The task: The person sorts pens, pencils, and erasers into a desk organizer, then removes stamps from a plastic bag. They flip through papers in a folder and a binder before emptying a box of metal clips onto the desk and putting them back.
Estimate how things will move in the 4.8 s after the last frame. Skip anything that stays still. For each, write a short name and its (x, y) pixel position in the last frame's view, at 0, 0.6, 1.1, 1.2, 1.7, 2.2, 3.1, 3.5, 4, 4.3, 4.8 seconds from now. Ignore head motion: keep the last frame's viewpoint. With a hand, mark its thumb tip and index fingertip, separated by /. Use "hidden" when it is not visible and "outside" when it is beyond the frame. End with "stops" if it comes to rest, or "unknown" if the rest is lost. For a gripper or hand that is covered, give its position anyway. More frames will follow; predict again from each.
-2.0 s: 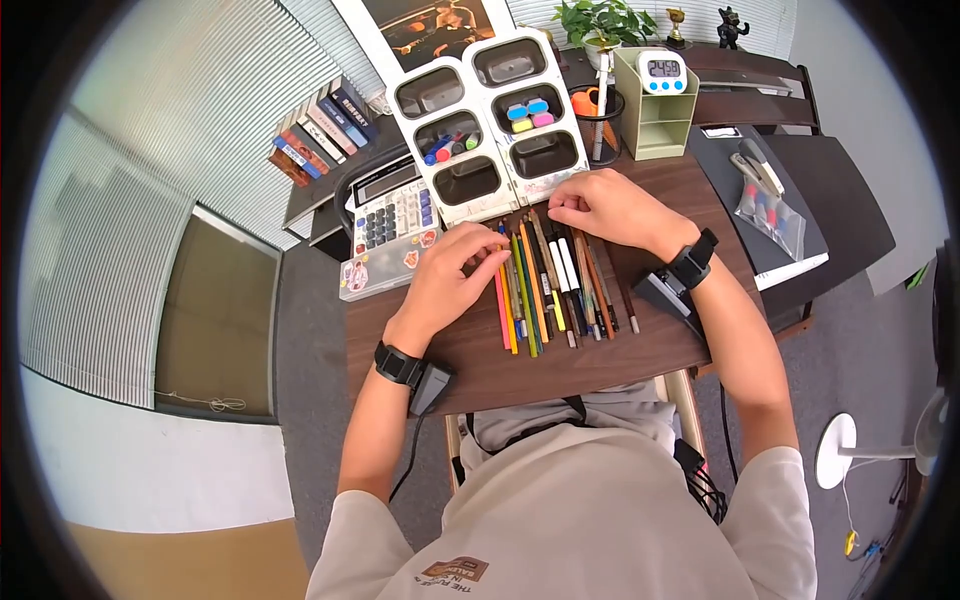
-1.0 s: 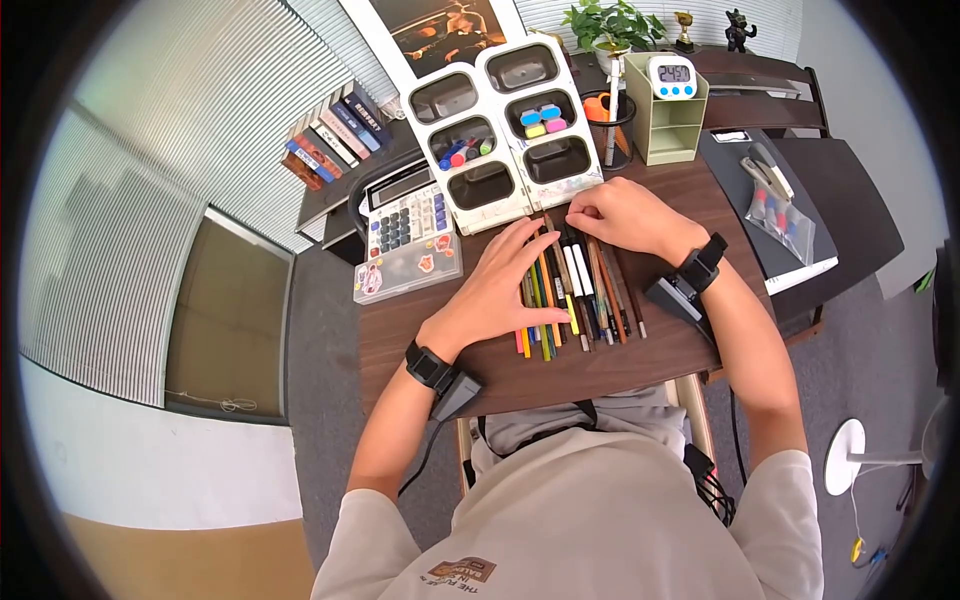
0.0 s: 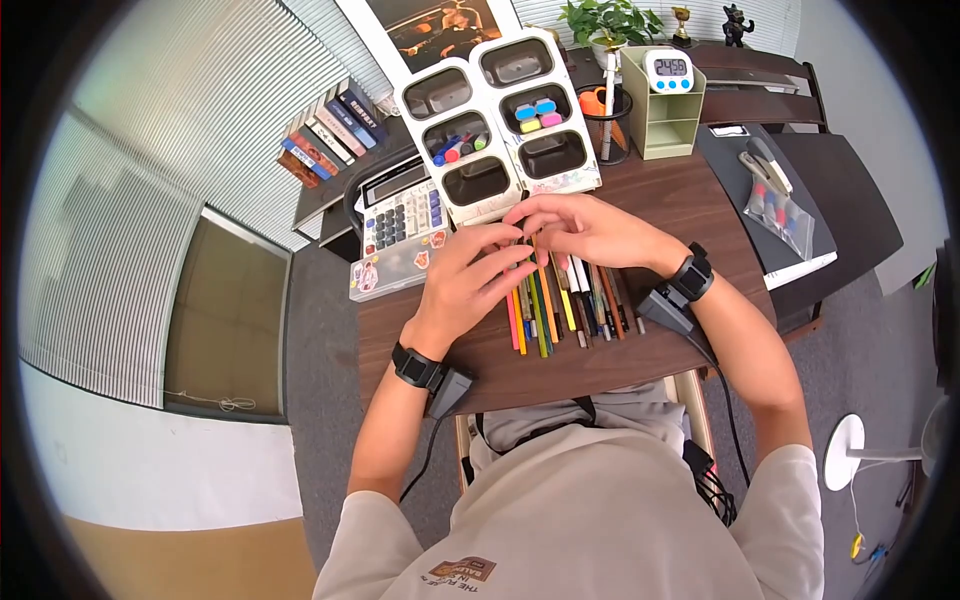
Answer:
black pen: (526, 244) (451, 202) (477, 189) (478, 188) (478, 189) (487, 186) (487, 186) (487, 186) (487, 186) hidden hidden
white marker with black cap: (571, 273) (571, 273) (571, 273) (571, 273) (571, 273) (566, 237) (505, 220) (459, 207) (461, 194) stops
left hand: (523, 269)/(524, 248) (453, 220)/(454, 202) (464, 225)/(467, 202) (463, 225)/(466, 201) (479, 236)/(483, 208) (507, 250)/(514, 220) (503, 265)/(518, 245) (458, 229)/(465, 202) (460, 217)/(460, 190) (473, 218)/(479, 182) (487, 227)/(487, 190)
right hand: (547, 241)/(506, 225) (563, 230)/(553, 208) (575, 232)/(565, 213) (575, 230)/(565, 211) (569, 229)/(556, 209) (557, 206)/(545, 176) (542, 204)/(526, 188) (553, 210)/(547, 200) (563, 226)/(560, 213) (562, 230)/(558, 213) (556, 230)/(560, 216)

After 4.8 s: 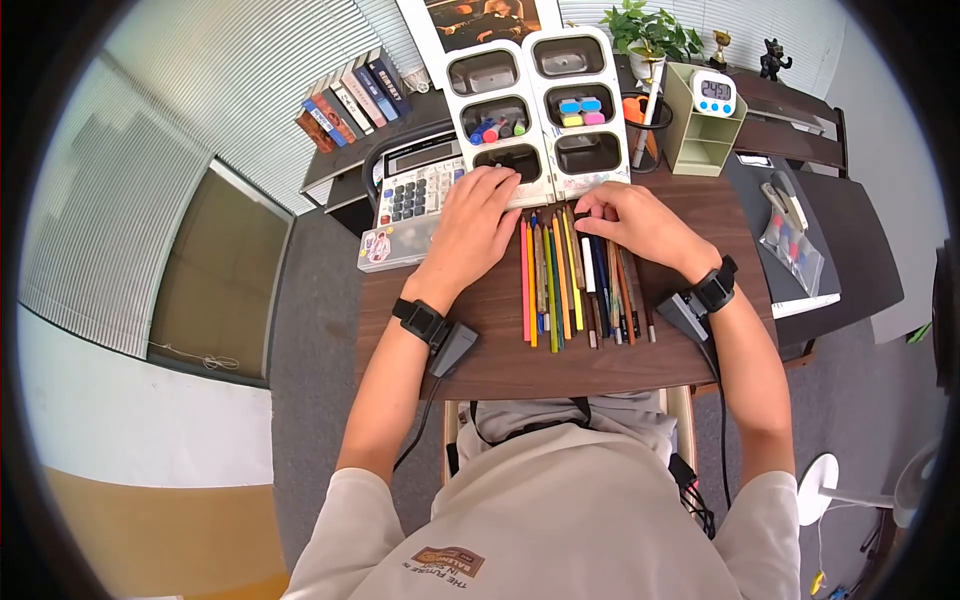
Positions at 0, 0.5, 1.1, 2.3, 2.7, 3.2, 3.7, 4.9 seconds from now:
white marker with black cap: (588, 264) (585, 245) (537, 206) (515, 171) (514, 171) (514, 171) (514, 171) hidden
bronze pen: (561, 262) (561, 262) (561, 262) (561, 262) (561, 262) (561, 262) (555, 247) (498, 185)
left hand: (513, 213)/(520, 176) (538, 240)/(557, 213) (533, 251)/(544, 233) (509, 212)/(512, 184) (500, 208)/(500, 178) (516, 223)/(525, 211) (554, 265)/(559, 252) (526, 220)/(531, 195)
right hand: (583, 227)/(587, 214) (585, 201)/(584, 197) (589, 178)/(576, 180) (593, 178)/(581, 182) (603, 195)/(608, 208) (599, 255)/(633, 265) (598, 249)/(619, 264) (580, 216)/(577, 230)

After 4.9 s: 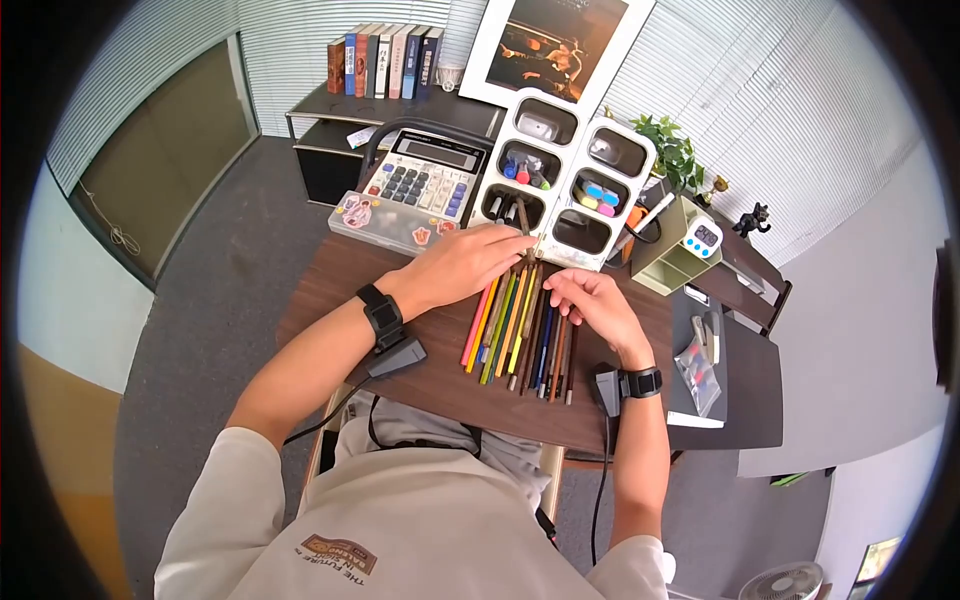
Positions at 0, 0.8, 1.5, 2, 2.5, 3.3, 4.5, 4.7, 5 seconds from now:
left hand: (516, 262)/(531, 245) (509, 278)/(529, 261) (511, 266)/(526, 235) (507, 253)/(518, 224) (501, 252)/(510, 225) (482, 233)/(503, 217) (499, 230)/(512, 214) (516, 240)/(533, 222) (527, 237)/(540, 223)
right hand: (556, 280)/(545, 290) (546, 283)/(534, 274) (526, 286)/(526, 235) (529, 290)/(527, 229) (581, 274)/(573, 277) (568, 279)/(562, 280) (574, 282)/(565, 284) stops

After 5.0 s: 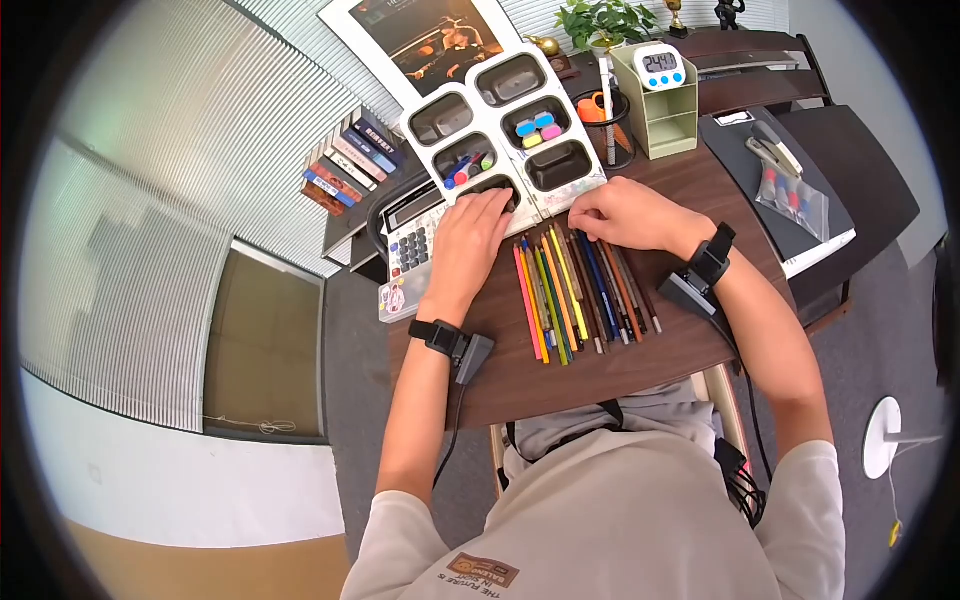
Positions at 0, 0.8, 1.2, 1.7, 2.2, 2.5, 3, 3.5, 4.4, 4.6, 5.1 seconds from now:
gray pen: (540, 298) (540, 298) (541, 300) (489, 204) (491, 197) hidden hidden hidden hidden hidden hidden
dark brown pen: (573, 271) (573, 271) (573, 271) (573, 271) (573, 271) (573, 271) (573, 271) (567, 262) (510, 217) (505, 209) (505, 203)
left hand: (508, 216)/(507, 197) (525, 300)/(541, 278) (519, 326)/(543, 306) (515, 247)/(524, 226) (513, 222)/(512, 201) (532, 246)/(534, 223) (558, 302)/(578, 283) (554, 301)/(573, 282) (508, 242)/(513, 224) (503, 232)/(507, 213) (507, 226)/(504, 201)

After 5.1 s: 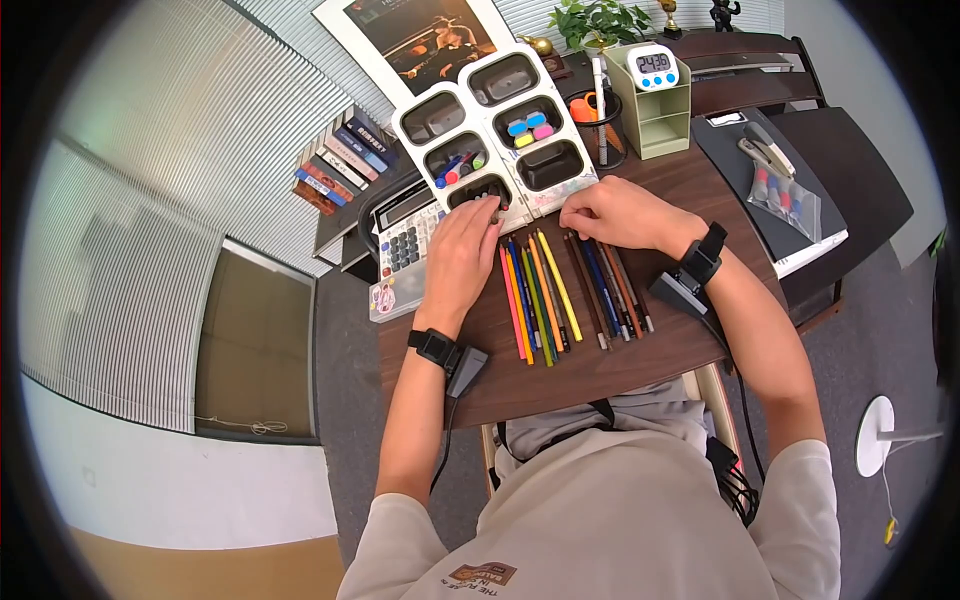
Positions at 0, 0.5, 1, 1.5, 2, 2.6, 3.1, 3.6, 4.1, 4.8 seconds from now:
dark pencil with silver end: (633, 285) (633, 285) (633, 285) (633, 285) (636, 258) (572, 208) (554, 220) (537, 225) (526, 199) (523, 186)
left hand: (498, 226)/(495, 200) (498, 222)/(494, 202) (503, 228)/(506, 193) (571, 295)/(579, 265) (577, 305)/(584, 280) (565, 291)/(557, 259) (569, 297)/(576, 267) (550, 273)/(549, 224) (540, 262)/(535, 218) (530, 252)/(512, 204)
right hand: (574, 219)/(575, 225) (574, 219)/(576, 225) (587, 197)/(598, 204) (588, 242)/(613, 247) (604, 242)/(615, 235) (565, 161)/(569, 174) (547, 196)/(548, 214) (540, 209)/(553, 242) (555, 200)/(557, 217) (564, 219)/(528, 196)

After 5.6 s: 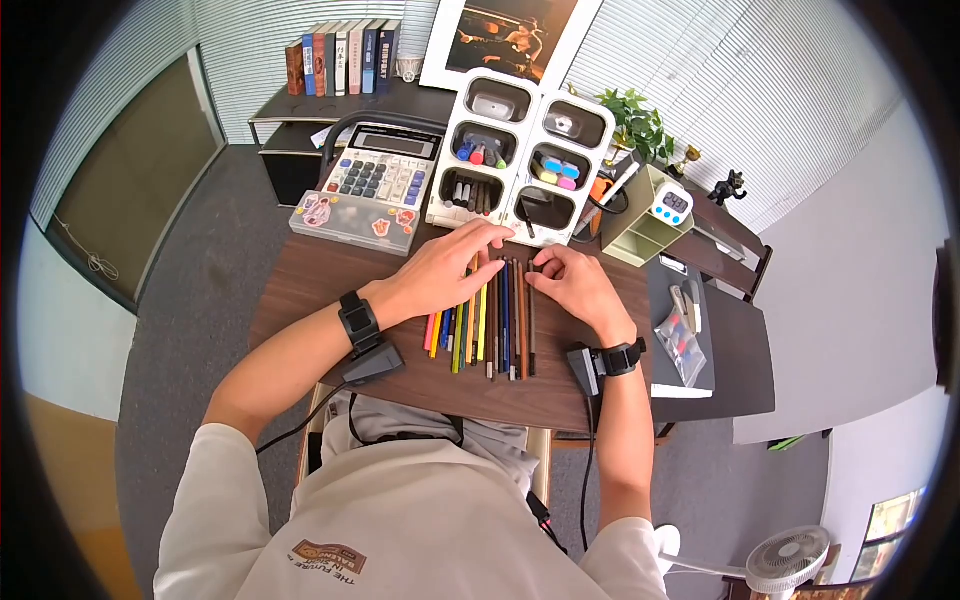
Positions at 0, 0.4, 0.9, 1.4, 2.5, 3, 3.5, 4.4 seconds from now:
dark brown pencil: (531, 318) (563, 308) (584, 254) (562, 264) (534, 224) stops
reddish-brown pencil: (523, 321) (523, 321) (523, 321) (523, 321) (523, 321) (523, 321) (545, 308) (566, 270)
left hand: (496, 269)/(510, 237) (497, 268)/(511, 243) (498, 268)/(511, 244) (499, 269)/(512, 245) (498, 272)/(511, 249) (497, 271)/(509, 249) (497, 270)/(514, 249) (486, 257)/(491, 249)
right hand: (537, 276)/(543, 266) (545, 284)/(546, 271) (599, 227)/(601, 219) (556, 253)/(548, 256) (550, 238)/(537, 224) (526, 281)/(535, 277) (529, 288)/(533, 285) (620, 270)/(564, 268)

